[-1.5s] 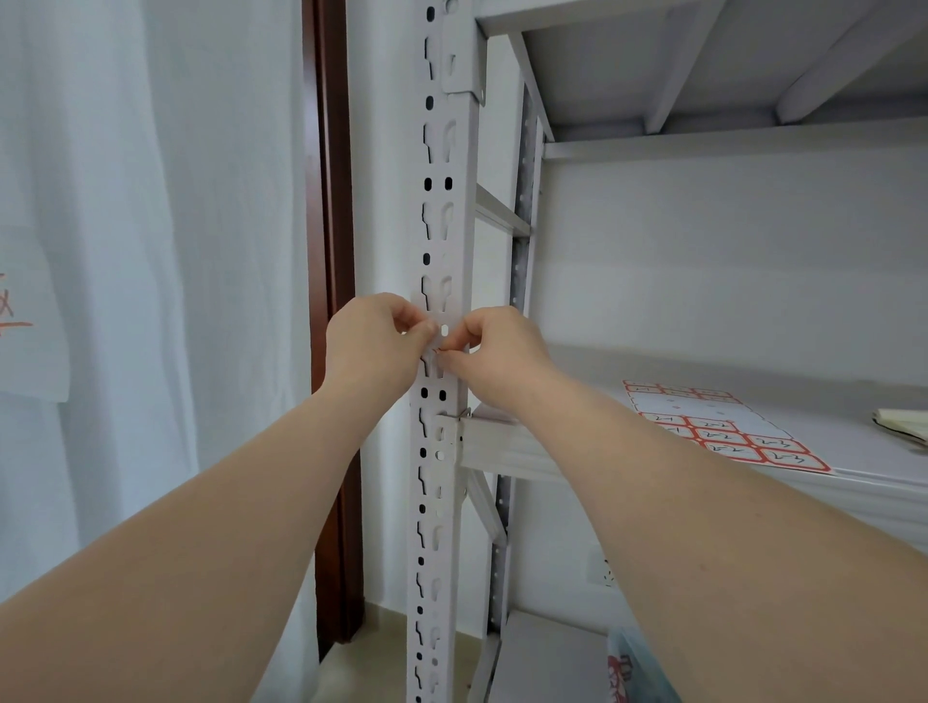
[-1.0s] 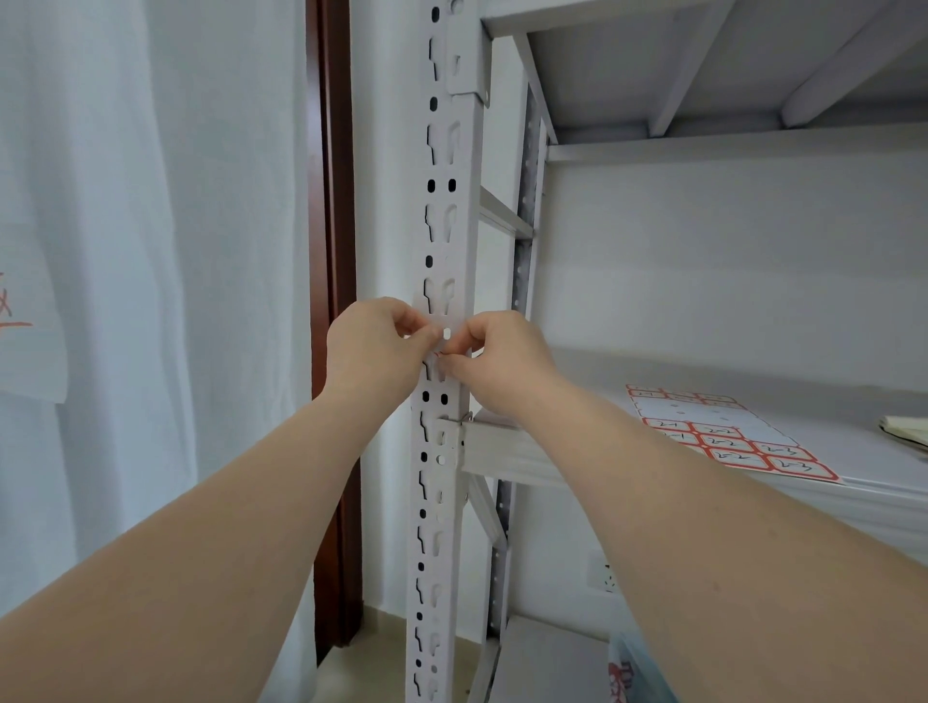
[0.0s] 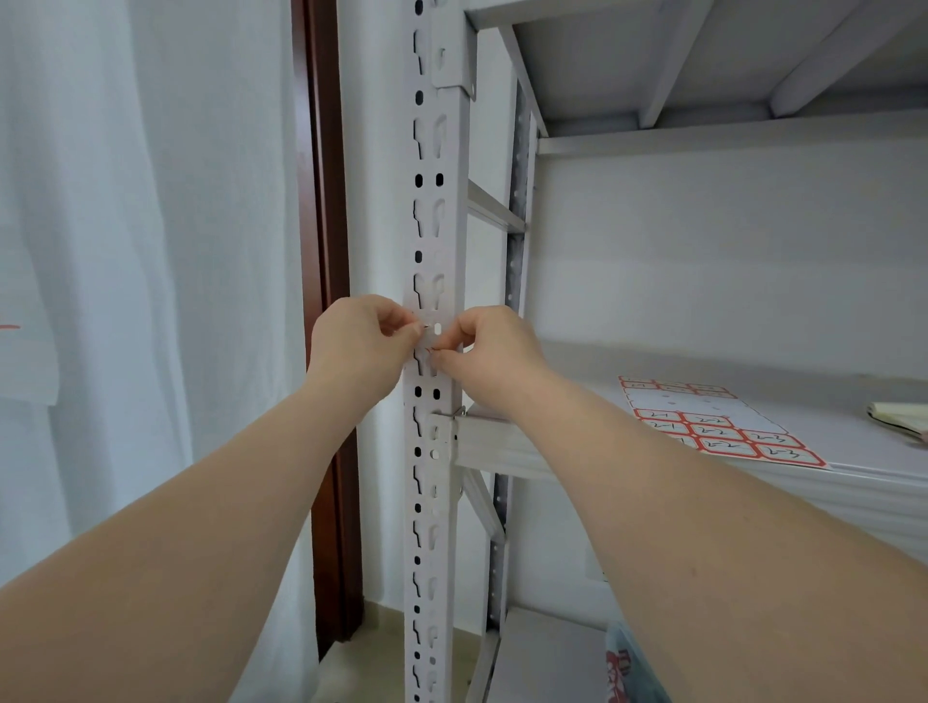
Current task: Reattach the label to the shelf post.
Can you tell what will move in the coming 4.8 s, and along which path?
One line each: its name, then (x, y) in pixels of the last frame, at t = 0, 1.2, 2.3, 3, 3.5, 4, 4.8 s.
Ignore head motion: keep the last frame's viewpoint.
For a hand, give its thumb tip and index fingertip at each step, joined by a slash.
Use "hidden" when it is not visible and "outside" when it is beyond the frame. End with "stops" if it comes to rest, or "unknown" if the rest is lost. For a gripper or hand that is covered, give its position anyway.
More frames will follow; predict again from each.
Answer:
left hand: (417, 314)/(418, 322) (411, 311)/(412, 315) (405, 311)/(405, 326) (399, 313)/(402, 323) (385, 337)/(397, 342) (409, 320)/(418, 328) (400, 323)/(406, 329)

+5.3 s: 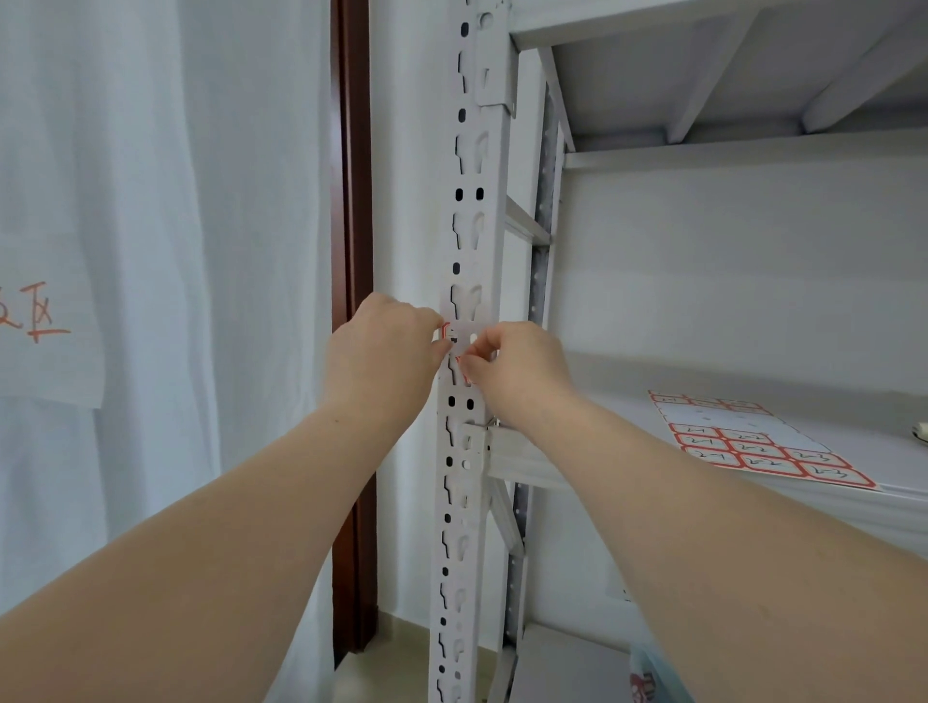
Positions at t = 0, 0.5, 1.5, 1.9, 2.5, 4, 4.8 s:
left hand: (446, 317)/(433, 315) (401, 382)/(414, 373) (412, 363)/(428, 369) (442, 325)/(438, 336) (447, 320)/(446, 323) (438, 323)/(441, 330) (465, 324)/(473, 330)
right hand: (466, 352)/(463, 368) (468, 351)/(468, 369) (473, 354)/(467, 373) (469, 354)/(467, 369) (468, 354)/(465, 369) (467, 355)/(466, 373) (469, 349)/(482, 357)

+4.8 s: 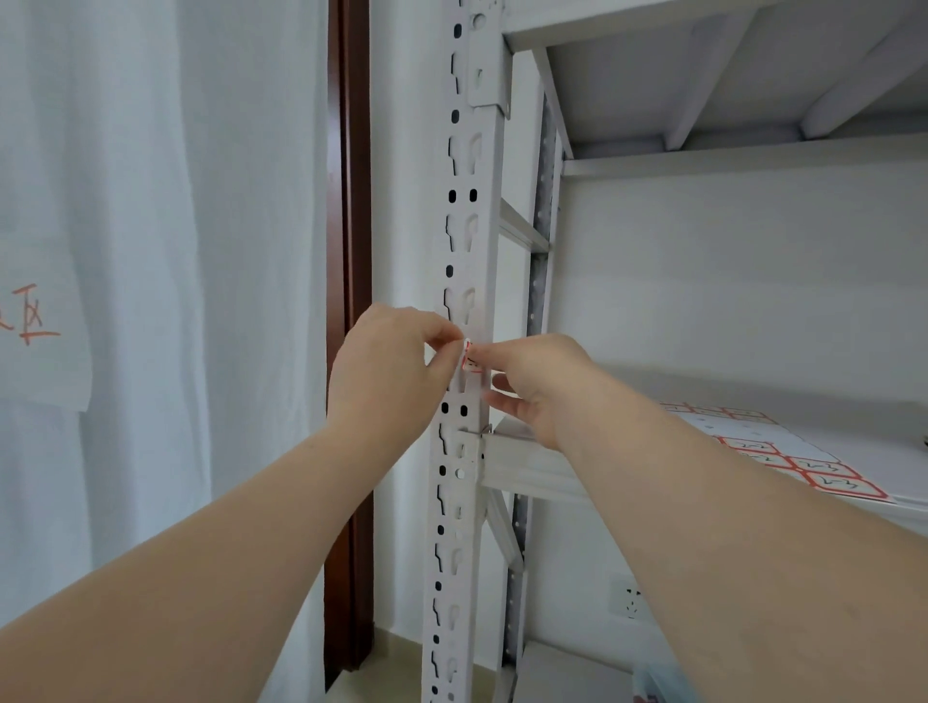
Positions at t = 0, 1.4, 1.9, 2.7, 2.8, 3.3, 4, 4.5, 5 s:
small white label with red border: (470, 357) (487, 348) (475, 358) (468, 355) (468, 355) (467, 356) (470, 358) (462, 352) (462, 354)
left hand: (458, 327)/(466, 334) (461, 327)/(466, 320) (421, 320)/(429, 324) (425, 319)/(432, 327) (415, 318)/(424, 326) (454, 352)/(454, 357) (429, 342)/(435, 348) (441, 329)/(447, 329) (443, 334)/(442, 329)
right hand: (462, 353)/(475, 361) (478, 345)/(484, 347) (469, 350)/(484, 361) (460, 346)/(469, 354) (461, 346)/(472, 353) (458, 350)/(470, 352) (466, 359)/(468, 364) (463, 335)/(461, 348) (464, 338)/(462, 350)

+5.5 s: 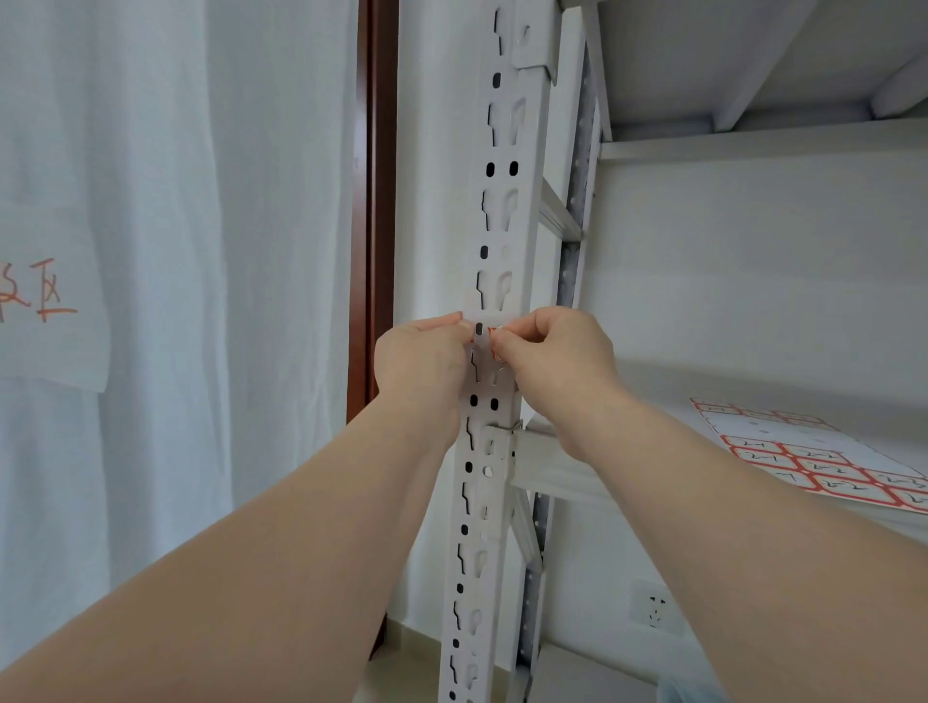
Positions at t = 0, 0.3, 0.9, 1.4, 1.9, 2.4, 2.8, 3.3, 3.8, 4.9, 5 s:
small white label with red border: (494, 344) (495, 344) (496, 347) (496, 348) (497, 349) (498, 347) (507, 353) (508, 361) (505, 353) (497, 353) (497, 353)
left hand: (470, 325)/(466, 310) (470, 327)/(465, 313) (463, 323)/(474, 282) (460, 335)/(469, 307) (463, 312)/(466, 294) (476, 332)/(477, 318) (483, 330)/(468, 311) (502, 345)/(491, 326) (451, 324)/(460, 312) (460, 324)/(463, 339) (458, 321)/(459, 338)
right hand: (496, 329)/(492, 341) (496, 331)/(493, 342) (497, 329)/(494, 344) (498, 332)/(496, 347) (497, 334)/(496, 345) (495, 333)/(498, 348) (495, 345)/(502, 354) (493, 348)/(505, 359) (506, 337)/(497, 358) (503, 340)/(499, 368) (502, 337)/(501, 365)

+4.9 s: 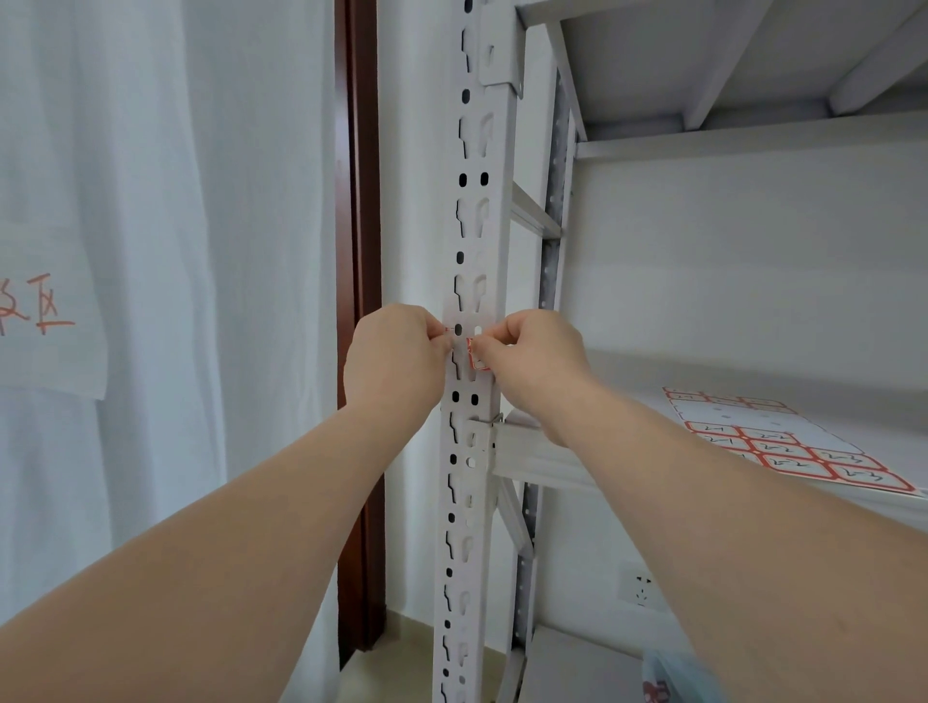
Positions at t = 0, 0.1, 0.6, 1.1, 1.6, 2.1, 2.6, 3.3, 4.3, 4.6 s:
left hand: (440, 326)/(444, 339) (438, 322)/(440, 338) (446, 325)/(444, 329) (444, 321)/(439, 330) (423, 328)/(427, 339) (446, 316)/(432, 332) (445, 318)/(426, 339) (420, 324)/(420, 331) (447, 307)/(427, 320) (431, 316)/(428, 334)

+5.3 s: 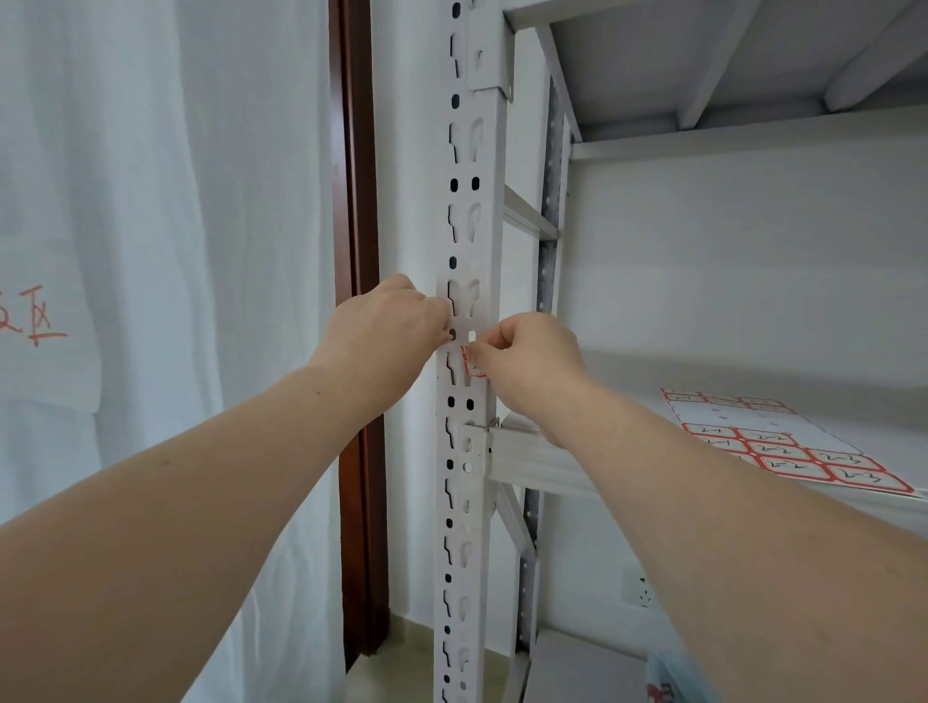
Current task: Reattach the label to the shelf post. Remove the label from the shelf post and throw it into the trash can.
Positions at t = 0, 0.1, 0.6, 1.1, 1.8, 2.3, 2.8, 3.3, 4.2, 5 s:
small white label with red border: (468, 361) (469, 361) (469, 361) (468, 362) (467, 361) (469, 360) (478, 363) (495, 369) (564, 410) (750, 539)
left hand: (452, 315)/(438, 314) (450, 316)/(437, 315) (439, 313)/(432, 322) (439, 314)/(433, 323) (431, 315)/(431, 325) (420, 303)/(431, 312) (466, 338)/(471, 345) (485, 357)/(495, 351) (564, 405)/(573, 387) (753, 516)/(759, 515)
right hand: (474, 342)/(473, 372) (474, 343)/(474, 372) (474, 343)/(475, 372) (473, 343)/(474, 367) (474, 341)/(469, 369) (472, 346)/(470, 367) (471, 351)/(476, 359) (480, 358)/(491, 368) (549, 398)/(560, 411) (723, 521)/(744, 542)

